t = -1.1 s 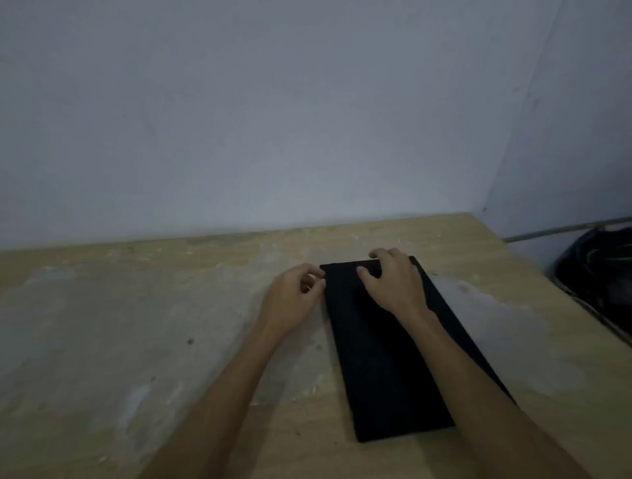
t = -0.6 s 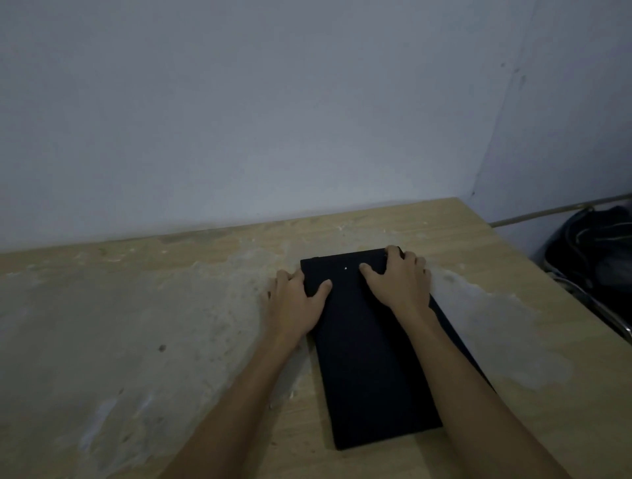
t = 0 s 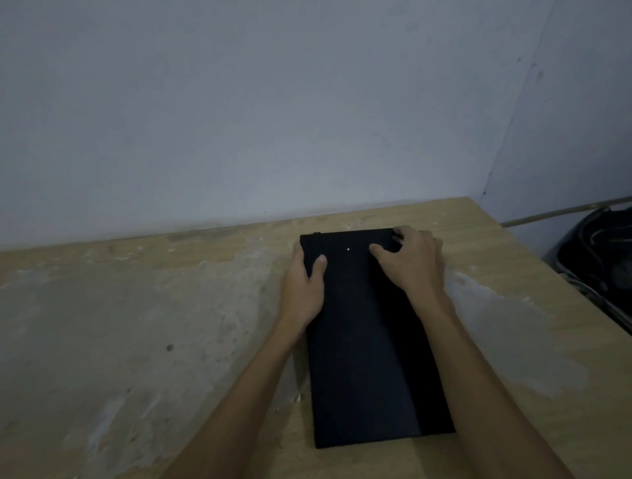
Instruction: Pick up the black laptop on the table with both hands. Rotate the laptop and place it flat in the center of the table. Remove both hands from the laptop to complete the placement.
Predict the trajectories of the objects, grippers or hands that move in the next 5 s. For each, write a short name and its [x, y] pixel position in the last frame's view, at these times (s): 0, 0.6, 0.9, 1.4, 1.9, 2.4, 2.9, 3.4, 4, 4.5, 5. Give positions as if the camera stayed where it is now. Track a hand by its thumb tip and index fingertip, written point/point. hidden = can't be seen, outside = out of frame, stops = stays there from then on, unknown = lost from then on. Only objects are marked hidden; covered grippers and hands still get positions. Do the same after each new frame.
black laptop: [368, 324] [317, 305] [315, 286] [300, 244] [279, 238] [253, 264] [270, 265] [225, 257] [225, 263] [232, 266] [232, 267]
left hand: [323, 254]/[305, 238] [267, 240]/[271, 223] [270, 245]/[280, 238] [229, 233]/[225, 231] [216, 236]/[213, 241] [192, 247]/[197, 254] [206, 261]/[205, 249] [156, 263]/[158, 259] [160, 265]/[157, 265] [164, 265]/[153, 270] [175, 247]/[170, 238]
right hand: [374, 244]/[395, 233] [344, 248]/[350, 238] [363, 234]/[359, 232] [364, 231]/[368, 231] [335, 225]/[349, 223] [329, 233]/[320, 240] [330, 239]/[329, 232] [284, 249]/[286, 236] [278, 253]/[287, 238] [286, 251]/[297, 243] [278, 223]/[286, 209]

